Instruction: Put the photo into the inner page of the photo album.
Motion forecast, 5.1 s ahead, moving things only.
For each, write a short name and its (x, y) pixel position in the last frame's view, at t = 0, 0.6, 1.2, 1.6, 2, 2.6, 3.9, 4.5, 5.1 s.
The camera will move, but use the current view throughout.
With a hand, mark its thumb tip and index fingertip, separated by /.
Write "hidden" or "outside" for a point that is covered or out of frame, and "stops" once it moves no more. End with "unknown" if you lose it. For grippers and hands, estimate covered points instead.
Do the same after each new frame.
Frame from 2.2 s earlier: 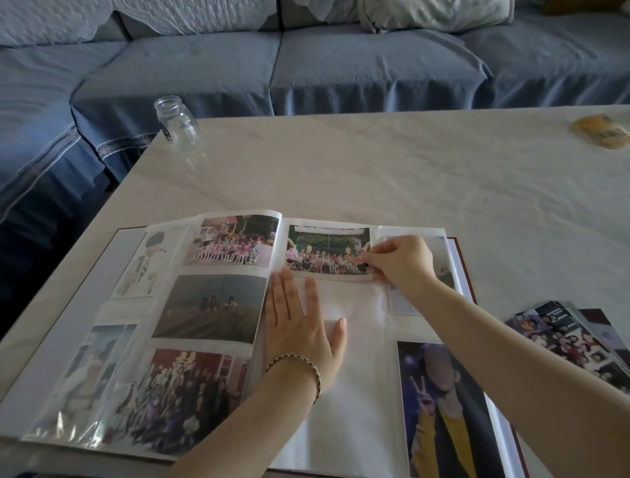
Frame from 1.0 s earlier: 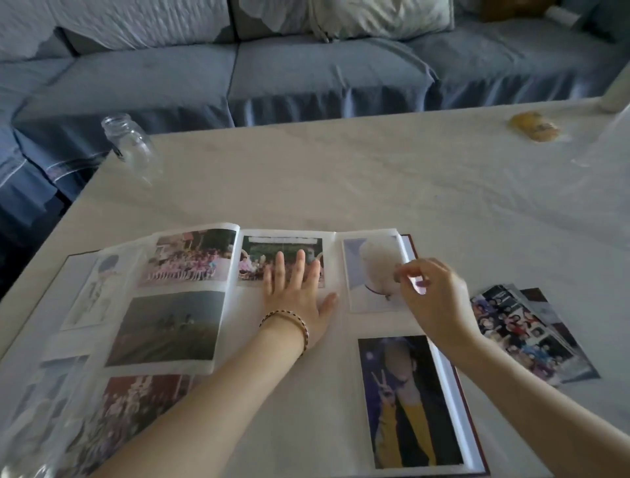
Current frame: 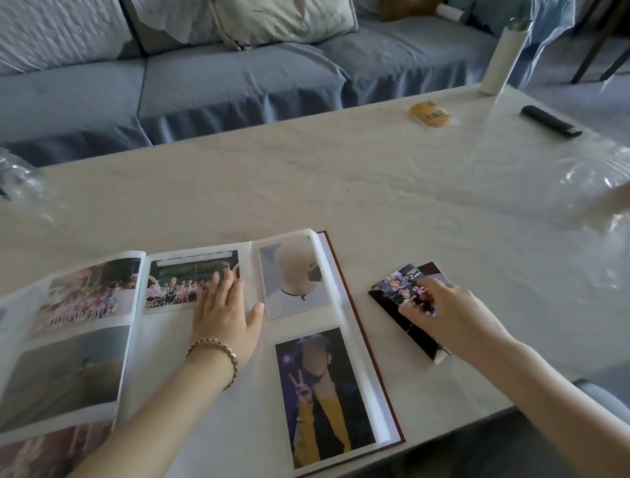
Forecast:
group photo of colorfully dressed children: (413, 294) (398, 285) (260, 341) (260, 317) (261, 344) (216, 349) (159, 362) stops
group photo with red backdrop: (418, 330) (418, 330) (418, 330) (418, 330) (418, 330) (418, 330) (418, 330) (418, 330) (408, 296)
left hand: (258, 294)/(239, 267) (315, 292)/(315, 289) (236, 323)/(233, 332) unknown
right hand: (402, 299)/(414, 289) (413, 299)/(405, 290) (301, 324)/(300, 322) (311, 306)/(313, 323) (298, 327)/(305, 330) (276, 320)/(277, 321) (240, 324)/(241, 327) (320, 310)/(314, 300) (394, 296)/(397, 307)

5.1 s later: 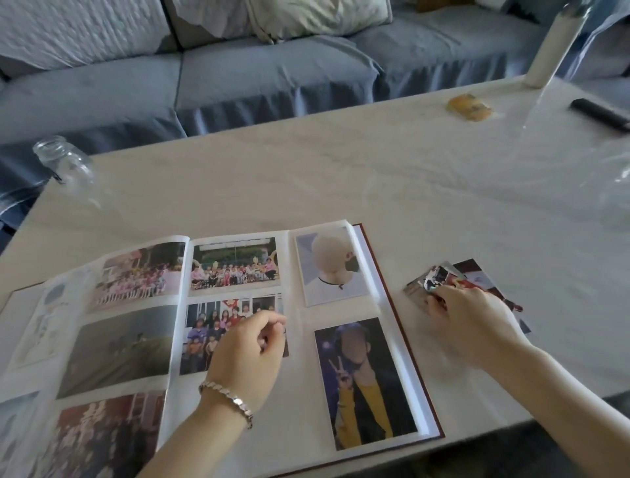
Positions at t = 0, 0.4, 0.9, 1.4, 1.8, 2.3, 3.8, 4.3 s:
group photo with red backdrop: (458, 291) (394, 281) (308, 324) (353, 309) (348, 351) (352, 394) (239, 434) (213, 439)
left hand: (280, 319)/(296, 322) (317, 303)/(328, 316) (264, 307)/(263, 323) (227, 365)/(226, 307) (226, 367)/(228, 307) (227, 368)/(228, 308) (195, 362)/(221, 346) (195, 362)/(222, 346)
right hand: (435, 291)/(437, 303) (395, 292)/(389, 283) (340, 308)/(368, 255) (387, 306)/(386, 285) (384, 344)/(379, 328) (385, 377)/(383, 377) (312, 376)/(309, 380) (278, 381)/(294, 387)

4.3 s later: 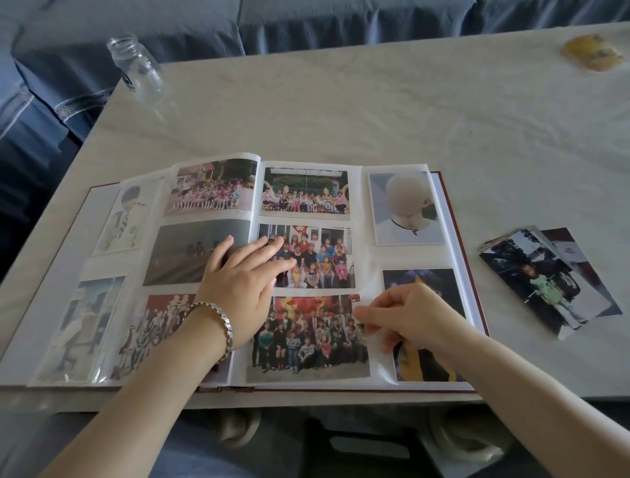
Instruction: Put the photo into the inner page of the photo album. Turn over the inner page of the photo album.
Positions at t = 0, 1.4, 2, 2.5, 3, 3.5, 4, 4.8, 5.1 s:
group photo with red backdrop: (308, 337) (307, 332) (264, 350) (264, 350) (264, 350) hidden hidden hidden hidden
photo of child in green beside a car: (543, 283) (543, 283) (543, 283) (543, 283) (543, 283) (543, 283) (543, 283) (544, 256) (505, 241)
left hand: (266, 275)/(287, 268) (316, 292)/(310, 261) (383, 328)/(394, 277) (342, 207)/(342, 229) (258, 197)/(264, 200) (46, 246)/(52, 253) (185, 244)/(178, 215) (378, 239)/(382, 243) (466, 234)/(449, 261)
right hand: (345, 306)/(359, 315) (355, 311)/(372, 287) (479, 241)/(460, 255) (330, 235)/(307, 229) (344, 237)/(337, 216) (181, 274)/(203, 267) (263, 286)/(252, 272) (511, 268)/(518, 268) (488, 263)/(486, 258)

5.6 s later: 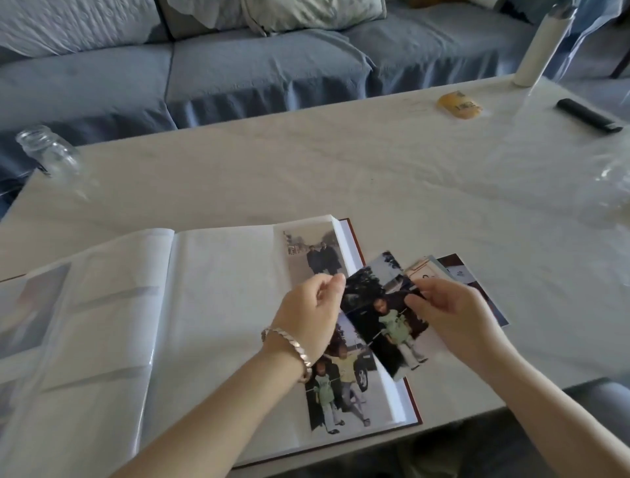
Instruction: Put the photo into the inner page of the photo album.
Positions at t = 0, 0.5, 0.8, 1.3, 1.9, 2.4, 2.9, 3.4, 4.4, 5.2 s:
photo of child in green beside a car: (392, 315) (423, 311) (418, 323) (429, 331) (372, 347) (377, 328) (373, 331) (365, 309) (315, 325) (289, 376)
left hand: (341, 273)/(342, 294) (360, 312)/(302, 269) (372, 320)/(301, 271) (329, 314)/(294, 259) (274, 306)/(303, 264) (347, 283)/(313, 283) (264, 310)/(265, 317) (226, 311)/(215, 326) (256, 369)/(239, 308) (254, 360)/(245, 297)
right hand: (403, 296)/(398, 290) (439, 291)/(433, 285) (432, 305)/(426, 293) (435, 308)/(427, 313) (370, 307)/(368, 329) (370, 297)/(359, 308) (372, 306)/(351, 310) (389, 285)/(378, 293) (353, 314)/(353, 308) (324, 366)/(314, 368)

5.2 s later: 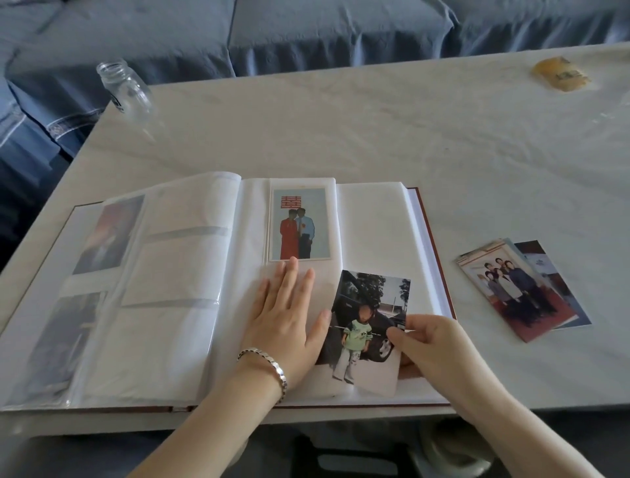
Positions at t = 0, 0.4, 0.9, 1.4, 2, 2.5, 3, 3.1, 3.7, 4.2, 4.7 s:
photo of child in green beside a car: (366, 330) (365, 336) (327, 338) (290, 340) (295, 341) (290, 343) (290, 332) stops
family portrait photo with red carpet: (517, 291) (517, 291) (517, 291) (517, 291) (517, 291) (517, 291) (517, 291) (517, 291) (513, 299) (508, 234) (312, 221)
left hand: (323, 311)/(311, 250) (327, 311)/(313, 251) (298, 282)/(308, 253) (285, 282)/(300, 257) (284, 283)/(296, 254) (290, 284)/(296, 252) (329, 284)/(326, 256) (341, 282)/(340, 258) (384, 277)/(382, 238) (352, 260)/(353, 253) (299, 212)/(298, 236)
right hand: (385, 330)/(374, 330) (382, 340)/(385, 350) (350, 319)/(350, 317) (315, 321)/(321, 333) (319, 327)/(326, 334) (319, 326)/(329, 334) (468, 291)/(496, 260) (485, 286)/(506, 273) (477, 312)/(521, 263) (512, 229)/(511, 229) (374, 221)/(381, 203)

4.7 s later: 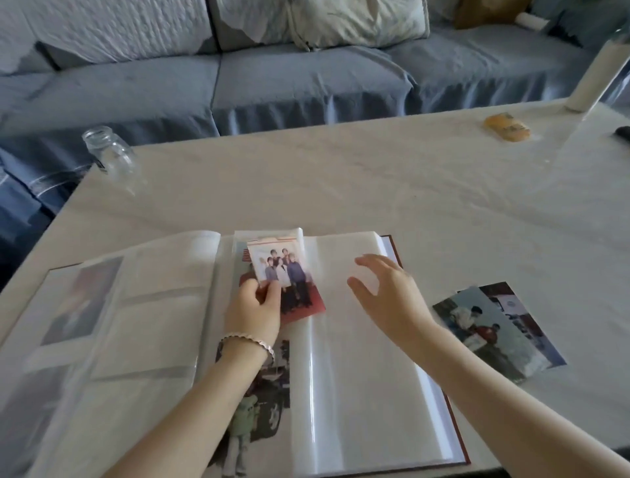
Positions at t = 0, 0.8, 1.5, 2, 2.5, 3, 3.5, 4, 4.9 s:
family portrait photo with red carpet: (286, 280) (279, 273) (291, 264) (308, 275) (314, 280) (325, 274) (346, 271) (359, 273) (361, 276)
left hand: (275, 270)/(275, 292) (267, 276)/(266, 296) (280, 263)/(276, 282) (294, 266)/(283, 289) (295, 276)/(286, 281) (313, 269)/(299, 281) (321, 267)/(321, 273) (341, 282)/(330, 280) (291, 326)/(244, 290)
right hand: (349, 274)/(354, 255) (347, 288)/(314, 269) (343, 280)/(330, 279) (348, 286)/(342, 252) (356, 292)/(354, 272) (356, 294)/(355, 281) (372, 282)/(371, 261) (372, 282)/(372, 265) (441, 338)/(490, 301)

